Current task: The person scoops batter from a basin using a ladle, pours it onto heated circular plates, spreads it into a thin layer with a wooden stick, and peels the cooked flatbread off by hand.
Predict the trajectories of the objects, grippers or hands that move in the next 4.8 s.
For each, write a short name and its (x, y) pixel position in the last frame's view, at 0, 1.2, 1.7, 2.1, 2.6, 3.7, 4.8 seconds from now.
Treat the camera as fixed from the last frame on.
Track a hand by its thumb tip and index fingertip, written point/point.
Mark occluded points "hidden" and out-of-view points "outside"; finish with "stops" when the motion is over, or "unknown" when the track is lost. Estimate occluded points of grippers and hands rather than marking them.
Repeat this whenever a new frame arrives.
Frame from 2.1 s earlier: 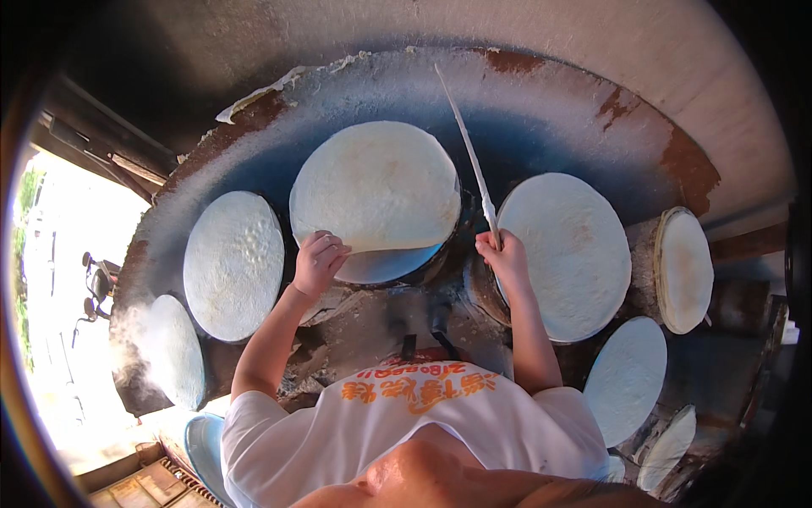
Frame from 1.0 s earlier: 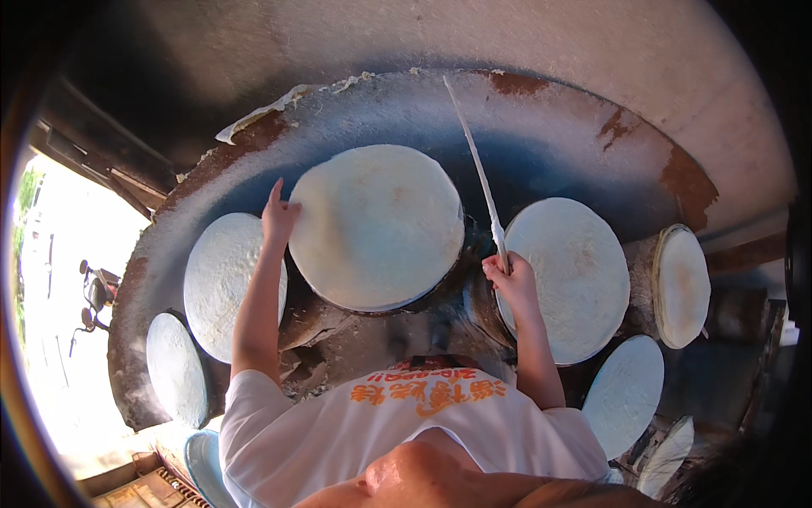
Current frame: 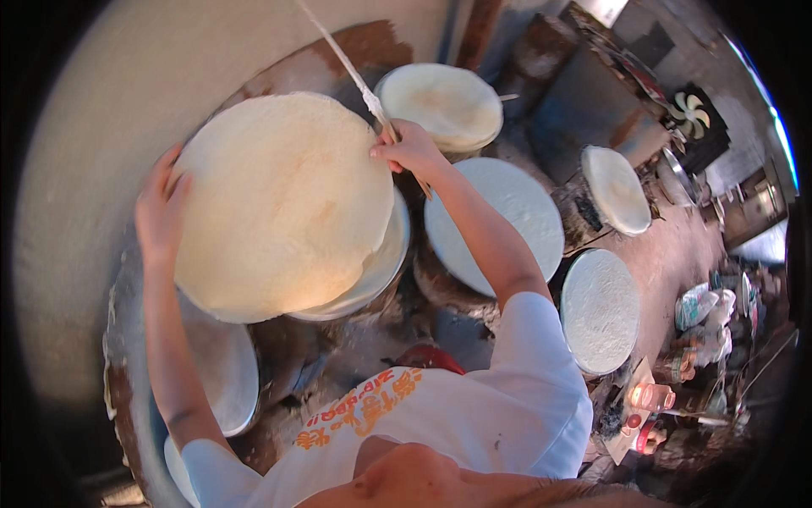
long flat wooden stick: (364, 91) (333, 135) (304, 155) (268, 207) (380, 151) (653, 216) (665, 305)
round thin flatbread: (282, 206) (443, 106) stops
round thin flatbread: (378, 264) (378, 264) (327, 222) (319, 225) (352, 242) (636, 200) (639, 210)
round thin flatbread: (600, 310) (600, 310) (600, 310) (600, 310) (600, 310) (600, 310) (623, 318)
left hand: (183, 179)/(176, 151) (249, 209)/(237, 195) (238, 265)/(233, 257) (240, 208)/(239, 198) (163, 238)/(166, 230) (591, 194)/(590, 190) (610, 280)/(607, 279)
right hand: (374, 154)/(386, 146) (376, 184)/(383, 173) (361, 175)/(365, 171) (373, 196)/(370, 188) (436, 235)/(454, 228) (637, 227)/(637, 227) (647, 331)/(647, 326)

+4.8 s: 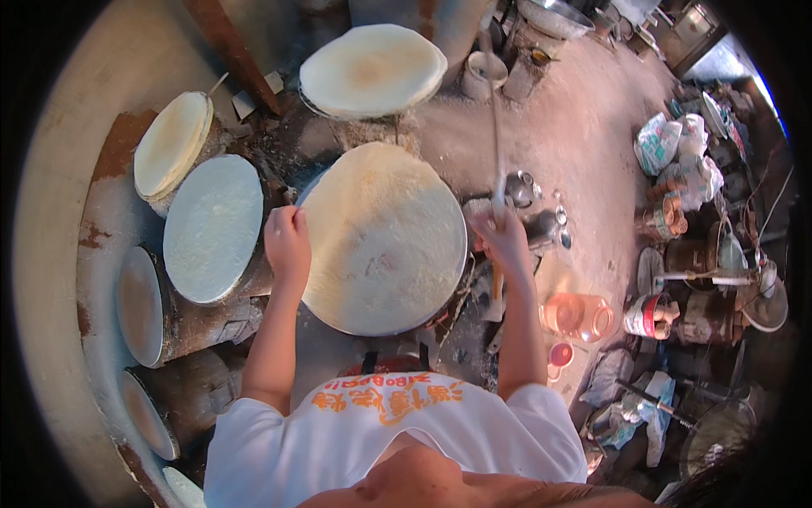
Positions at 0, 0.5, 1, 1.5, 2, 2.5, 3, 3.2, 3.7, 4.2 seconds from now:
long flat wooden stick: (497, 171) (533, 126) (480, 5) (456, 39) (194, 357) outside outside outside outside hidden
round thin flatbread: (382, 239) (350, 262) (332, 48) (378, 65) hidden hidden hidden hidden hidden hidden
left hand: (302, 209)/(297, 212) (244, 241)/(244, 250) (264, 62)/(261, 63) (299, 127)/(303, 113) (293, 431)/(281, 426) outside outside outside outside unknown
right hand: (473, 228)/(476, 219) (486, 175)/(506, 169) (440, 37)/(449, 36) (449, 90)/(446, 86) (251, 384)/(249, 388) outside outside outside outside outside

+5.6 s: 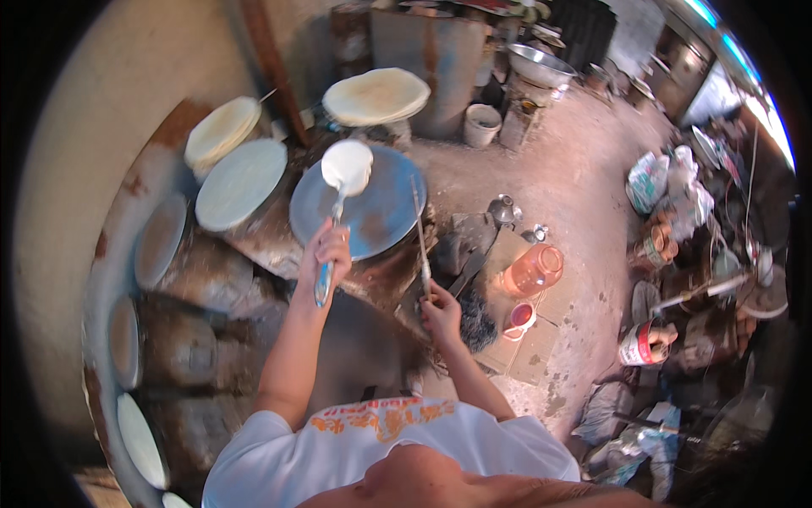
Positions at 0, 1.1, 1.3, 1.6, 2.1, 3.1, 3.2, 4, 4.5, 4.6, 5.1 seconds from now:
long flat wooden stick: (422, 248) (386, 202) (393, 216) (392, 208) (380, 185) (361, 184) (372, 174) (353, 188) (355, 223) (357, 211) (281, 221)
metal ladle: (336, 216) (351, 179) (339, 185) (311, 182) (294, 178) (279, 206) (283, 206) (273, 241) (283, 258) (285, 260) (207, 218)
left hand: (329, 219)/(322, 238) (346, 193)/(356, 175) (337, 197)/(347, 178) (315, 190)/(322, 171) (286, 189)/(292, 179) (290, 231)/(280, 209) (292, 234)/(283, 213) (283, 268)/(275, 247) (290, 281)/(284, 258) (291, 281)/(285, 259) (207, 232)/(217, 212)
right hand: (424, 304)/(429, 281) (368, 254)/(376, 237) (366, 268)/(374, 252) (372, 256)/(375, 240) (378, 227)/(377, 219) (393, 212)/(387, 206) (398, 205)/(392, 200) (398, 216)/(388, 206) (404, 247)/(394, 240) (403, 246)/(393, 239) (290, 240)/(297, 237)

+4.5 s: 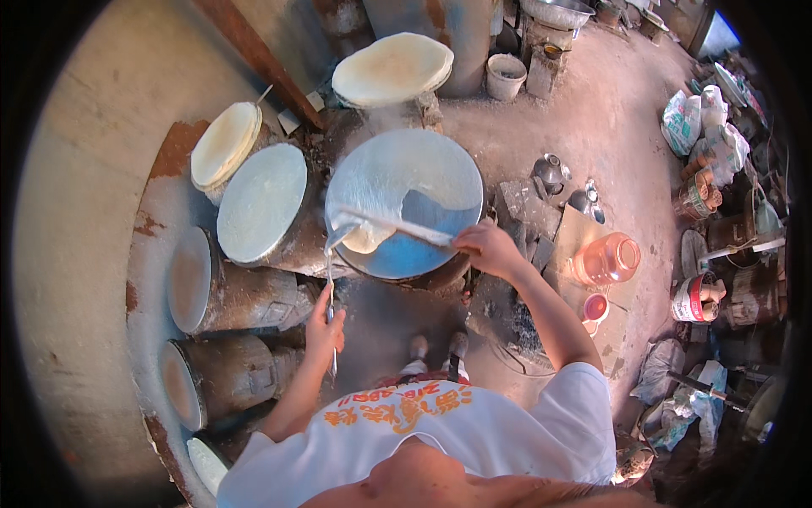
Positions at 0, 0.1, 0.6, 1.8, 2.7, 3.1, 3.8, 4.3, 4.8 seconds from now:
long flat wooden stick: (406, 227) (407, 214) (316, 235) (426, 227) (443, 218) (475, 238) (420, 260) (378, 223) (378, 279)
metal ladle: (330, 286) (333, 287) (228, 275) (273, 266) (353, 233) (369, 203) (370, 237) (282, 233) (167, 289)
left hand: (345, 311)/(331, 285) (346, 312)/(332, 286) (234, 292)/(238, 263) (269, 297)/(271, 260) (351, 262)/(357, 224) (363, 216)/(380, 197) (377, 232)/(365, 242) (278, 235)/(271, 255) (162, 285)/(159, 301)
right hand: (469, 248)/(456, 241) (468, 248)/(456, 241) (332, 254)/(339, 248) (412, 284)/(420, 272) (462, 277)/(469, 258) (462, 301)/(469, 286) (416, 304)/(421, 292) (412, 291)/(418, 277) (387, 345)/(394, 333)

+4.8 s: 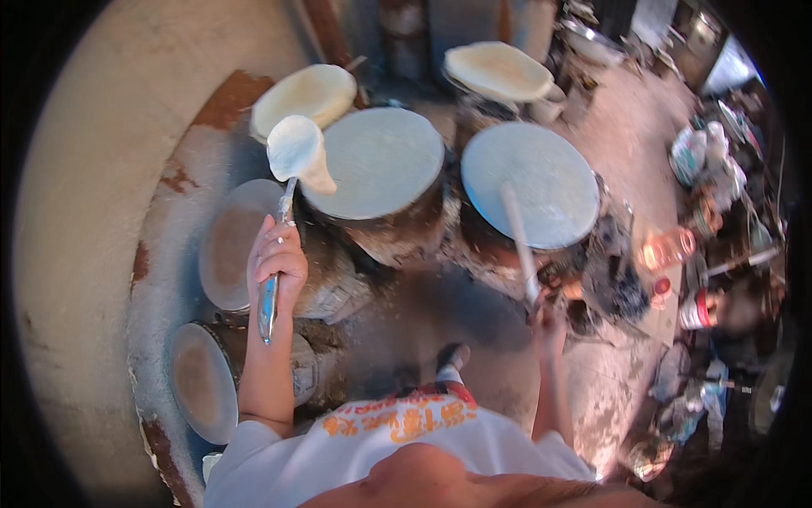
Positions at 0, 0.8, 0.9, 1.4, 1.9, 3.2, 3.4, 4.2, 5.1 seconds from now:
long flat wooden stick: (521, 248) (289, 221) (277, 223) (256, 203) (249, 220) (230, 211) (231, 243) (239, 255) (256, 256)
metal ladle: (284, 216) (245, 228) (238, 230) (219, 239) (212, 259) (222, 278) (234, 294) (261, 294) (224, 335)
left hand: (271, 210)/(264, 231) (245, 229)/(245, 217) (244, 228)/(242, 215) (227, 246)/(219, 231) (221, 268)/(212, 253) (243, 302)/(225, 290) (255, 314)/(236, 302) (276, 315)/(260, 304) (220, 335)/(221, 340)
right hand: (529, 313)/(533, 302) (309, 267)/(305, 247) (301, 264)/(295, 245) (289, 245)/(279, 233) (277, 259)/(269, 249) (268, 207)/(256, 209) (268, 226)/(257, 231) (273, 213)/(261, 221) (298, 214)/(287, 218)

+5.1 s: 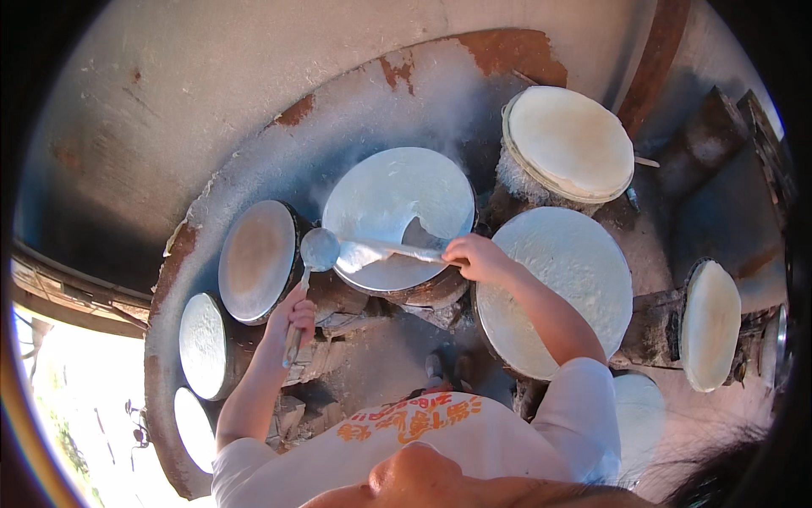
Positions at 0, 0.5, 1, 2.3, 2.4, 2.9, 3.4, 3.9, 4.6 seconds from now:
long flat wooden stick: (400, 250) (380, 257) (372, 285) (453, 244) (437, 245) (449, 256) (376, 233) (378, 285) (286, 240)
metal ladle: (303, 290) (261, 274) (239, 312) (316, 263) (318, 265) (377, 232) (363, 252) (237, 254) (260, 241)
left hand: (300, 284)/(297, 294) (257, 282)/(262, 267) (235, 307)/(235, 307) (311, 272)/(323, 250) (316, 271)/(328, 248) (380, 223)/(374, 226) (367, 243)/(361, 248) (237, 242)/(233, 255) (257, 242)/(261, 233)
right hand: (471, 262)/(459, 255) (405, 317)/(406, 301) (360, 302)/(371, 296) (458, 285)/(463, 273) (456, 292)/(462, 281) (463, 304)/(469, 294) (407, 299)/(414, 281) (385, 323)/(393, 303) (298, 286)/(298, 271)

